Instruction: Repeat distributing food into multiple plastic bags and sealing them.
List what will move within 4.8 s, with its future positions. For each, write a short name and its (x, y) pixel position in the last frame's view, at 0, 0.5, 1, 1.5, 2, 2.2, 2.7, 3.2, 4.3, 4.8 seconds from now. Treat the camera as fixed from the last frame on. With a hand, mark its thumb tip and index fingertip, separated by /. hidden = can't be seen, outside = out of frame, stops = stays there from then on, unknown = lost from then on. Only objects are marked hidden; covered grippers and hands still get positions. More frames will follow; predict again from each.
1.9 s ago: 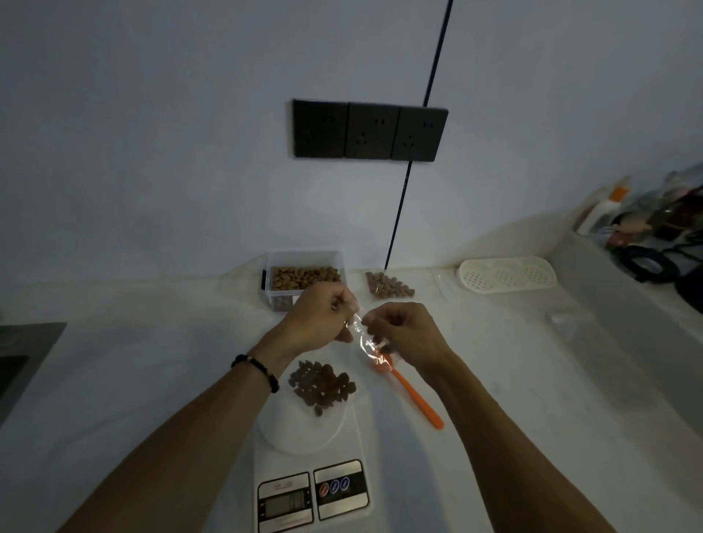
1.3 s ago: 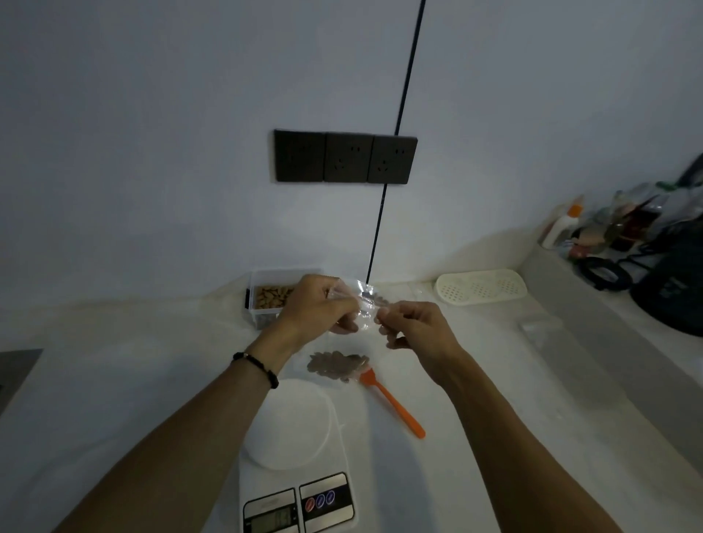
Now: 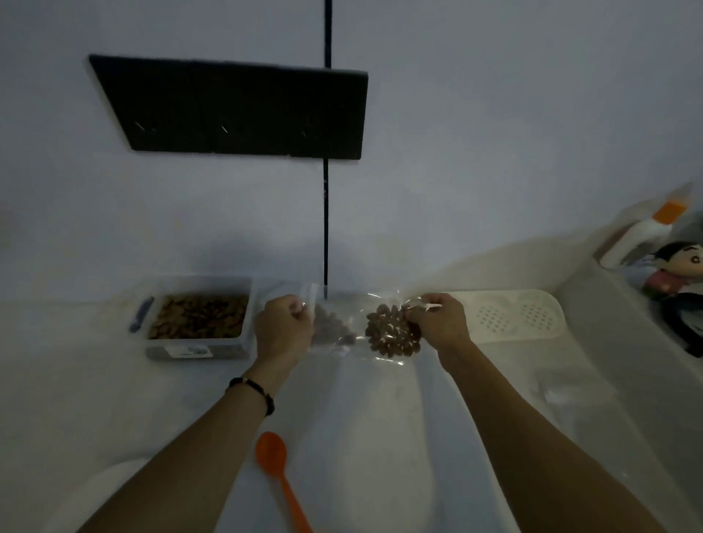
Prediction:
clear zip bag of kibble: (368, 326) (352, 321) stops
clear zip bag, gets filled with kibble: hidden hidden hidden hidden (561, 457) (579, 476) (447, 449) (189, 494) (168, 486) (168, 486)
left hand: (300, 312)/(300, 324) (334, 351)/(327, 314) (379, 379)/(373, 336) (546, 458)/(528, 419) (547, 438)/(529, 405) (544, 427)/(562, 423) (414, 482)/(414, 462) (62, 521)/(75, 484) outside outside
right hand: (405, 312)/(419, 299) (372, 340)/(376, 309) (422, 378)/(435, 348) (582, 514)/(621, 485) (606, 524)/outside (638, 474)/(653, 431) (525, 442)/(514, 446) (243, 507)/(243, 511) outside outside

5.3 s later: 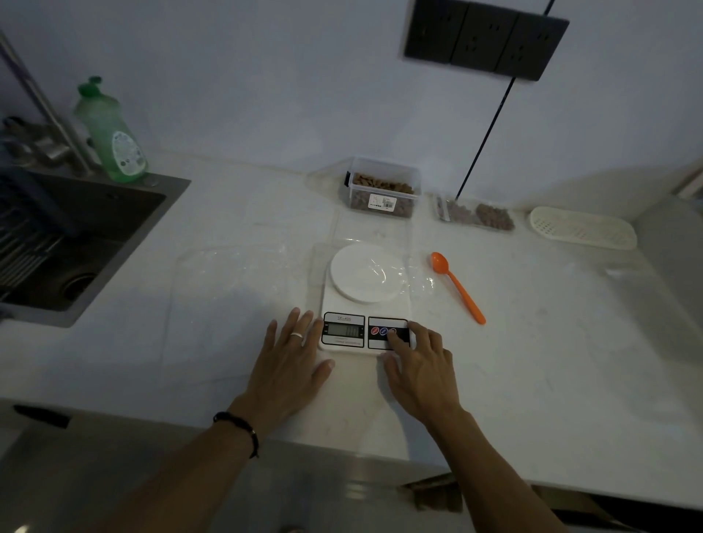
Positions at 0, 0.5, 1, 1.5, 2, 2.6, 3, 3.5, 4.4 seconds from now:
clear zip bag, gets filled with kibble: (373, 271) (373, 271) (373, 271) (404, 277) (408, 260) (413, 252) (403, 251) (385, 222) (348, 197)
orange plastic spoon: (458, 287) (458, 287) (458, 287) (458, 287) (458, 287) (458, 287) (457, 285) (438, 206) (391, 183)
left hand: (328, 361)/(313, 328) (332, 354)/(320, 310) (375, 306)/(361, 267) (409, 286)/(403, 234) (418, 279)/(417, 211) (439, 263)/(424, 213) (435, 257)/(412, 215) (412, 223)/(389, 187) (362, 192)/(344, 162)
right hand: (387, 355)/(392, 335) (390, 358)/(402, 330) (427, 311)/(440, 297) (424, 275)/(430, 272) (420, 252)/(417, 248) (422, 231)/(421, 247) (447, 284)/(461, 281) (445, 220)/(439, 230) (397, 184)/(390, 183)

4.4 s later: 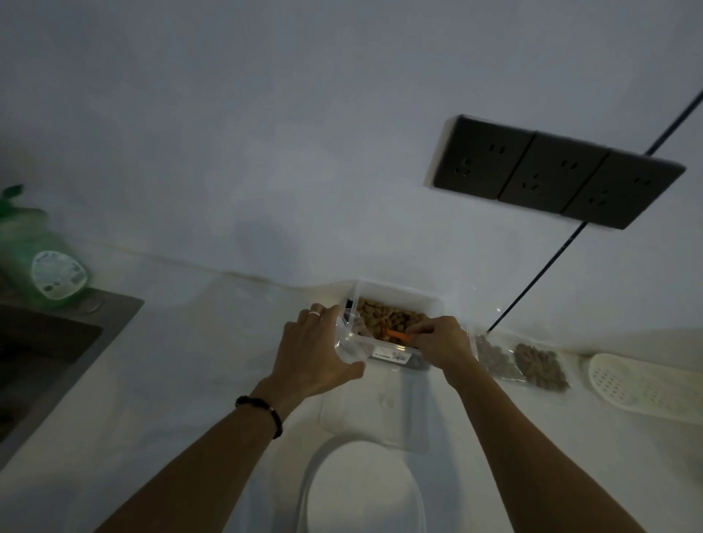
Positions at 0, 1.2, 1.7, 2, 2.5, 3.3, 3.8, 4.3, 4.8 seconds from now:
clear zip bag, gets filled with kibble: (347, 341) (382, 318) (380, 320) (361, 317) (358, 319) (377, 318) (361, 316) (344, 313) (363, 310)
orange plastic spoon: (406, 337) (421, 316) (440, 301) (425, 325) (417, 332) (412, 315) (429, 322) (406, 328) (429, 315)
left hand: (365, 362)/(343, 307) (406, 332)/(375, 282) (395, 338)/(365, 285) (379, 342)/(347, 287) (373, 344)/(346, 289) (397, 331)/(369, 277) (377, 337)/(346, 285) (357, 336)/(331, 282) (376, 329)/(356, 281)
right hand: (414, 335)/(404, 332) (445, 317)/(431, 315) (465, 306)/(452, 301) (441, 330)/(422, 324) (436, 343)/(423, 335) (442, 318)/(420, 314) (448, 326)/(431, 322) (427, 339)/(412, 330) (449, 330)/(439, 321)

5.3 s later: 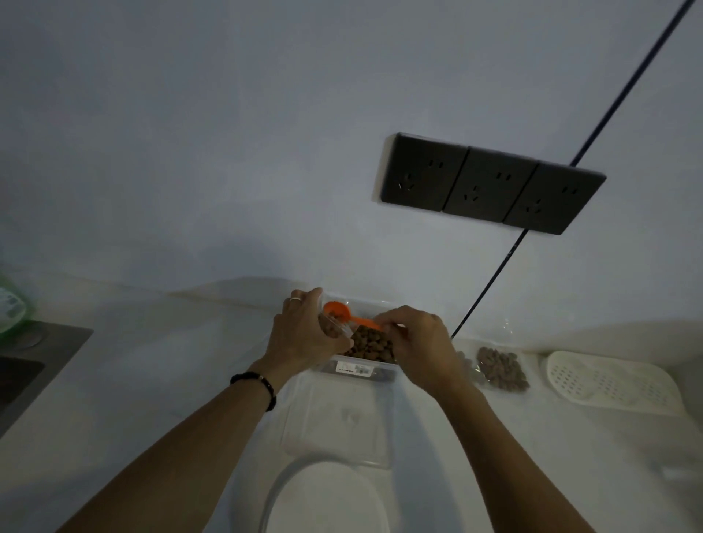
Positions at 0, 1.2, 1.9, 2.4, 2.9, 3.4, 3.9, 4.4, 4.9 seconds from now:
clear zip bag, gets filled with kibble: (333, 326) (299, 328) (315, 326) (328, 323) (322, 323) (340, 332) (360, 453) (359, 515) (343, 529)
orange plastic spoon: (367, 323) (366, 333) (379, 331) (357, 315) (386, 333) (385, 355) stops
left hand: (352, 338)/(326, 296) (314, 347)/(286, 301) (325, 343)/(303, 297) (352, 337)/(321, 284) (343, 342)/(313, 287) (363, 360)/(331, 279) (377, 409)/(377, 394) (371, 469)/(377, 468) (351, 480)/(356, 446)
right hand: (391, 326)/(374, 321) (382, 332)/(366, 333) (398, 346)/(390, 337) (385, 318)/(365, 317) (403, 335)/(388, 334) (373, 330)/(365, 346) (453, 395)/(431, 415) (436, 521)/outside (446, 520)/(455, 514)

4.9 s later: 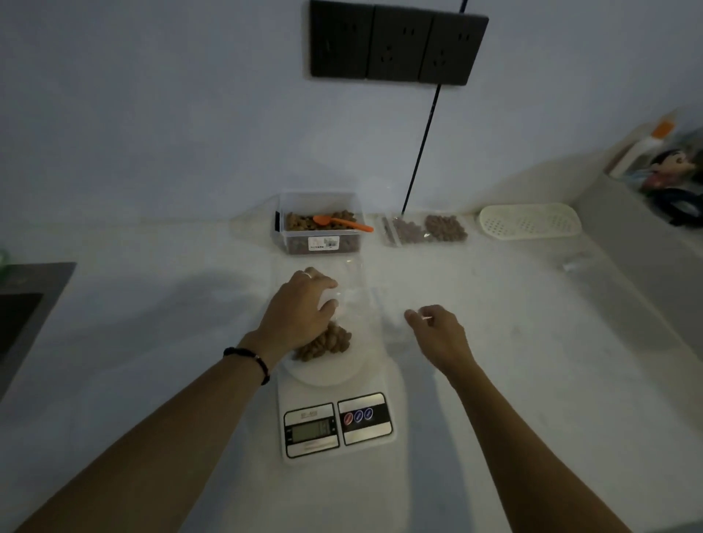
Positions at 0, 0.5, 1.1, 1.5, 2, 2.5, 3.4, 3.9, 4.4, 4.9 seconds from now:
clear zip bag, gets filled with kibble: (335, 333) (329, 340) (329, 340) (329, 340) (342, 331) (354, 323) (480, 267) (499, 274) (465, 242) (448, 232)
left hand: (333, 299)/(334, 281) (295, 409)/(276, 369) (300, 444)/(278, 400) (312, 413)/(294, 369) (368, 310)/(363, 272) (393, 277)/(393, 267) (486, 219)/(487, 229) (511, 230)/(509, 230) (450, 193)/(460, 211) (442, 222)/(440, 225)
right hand: (408, 311)/(416, 314) (410, 382)/(432, 349) (387, 417)/(403, 379) (389, 395)/(406, 358) (399, 331)/(423, 305) (420, 308)/(409, 297) (517, 236)/(513, 251) (540, 229)/(530, 249) (502, 200)/(498, 213) (492, 199)/(487, 209)

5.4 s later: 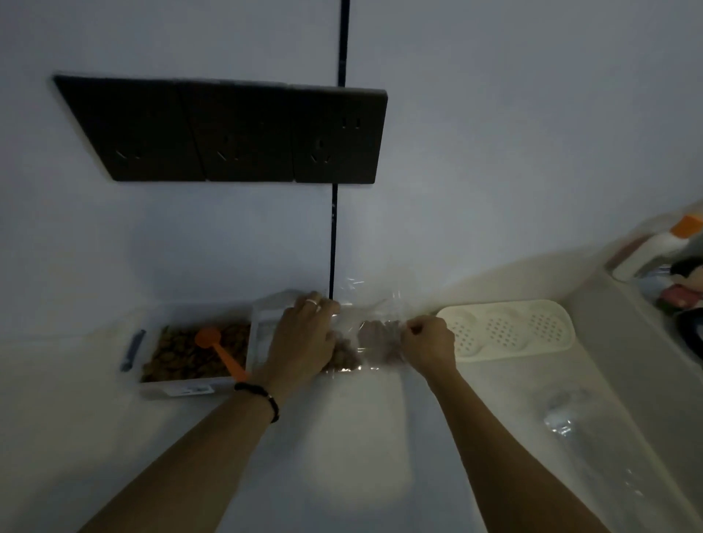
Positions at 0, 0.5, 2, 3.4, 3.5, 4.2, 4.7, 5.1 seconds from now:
empty clear zip bag: hidden hidden (611, 485) outside outside outside stops
left hand: (334, 327)/(337, 311) (358, 368)/(350, 326) (570, 448)/(587, 451) outside/(95, 528) outside/(99, 521) outside outside outside
right hand: (407, 327)/(400, 338) (380, 347)/(381, 327) (620, 503)/(601, 477) outside outside outside outside outside

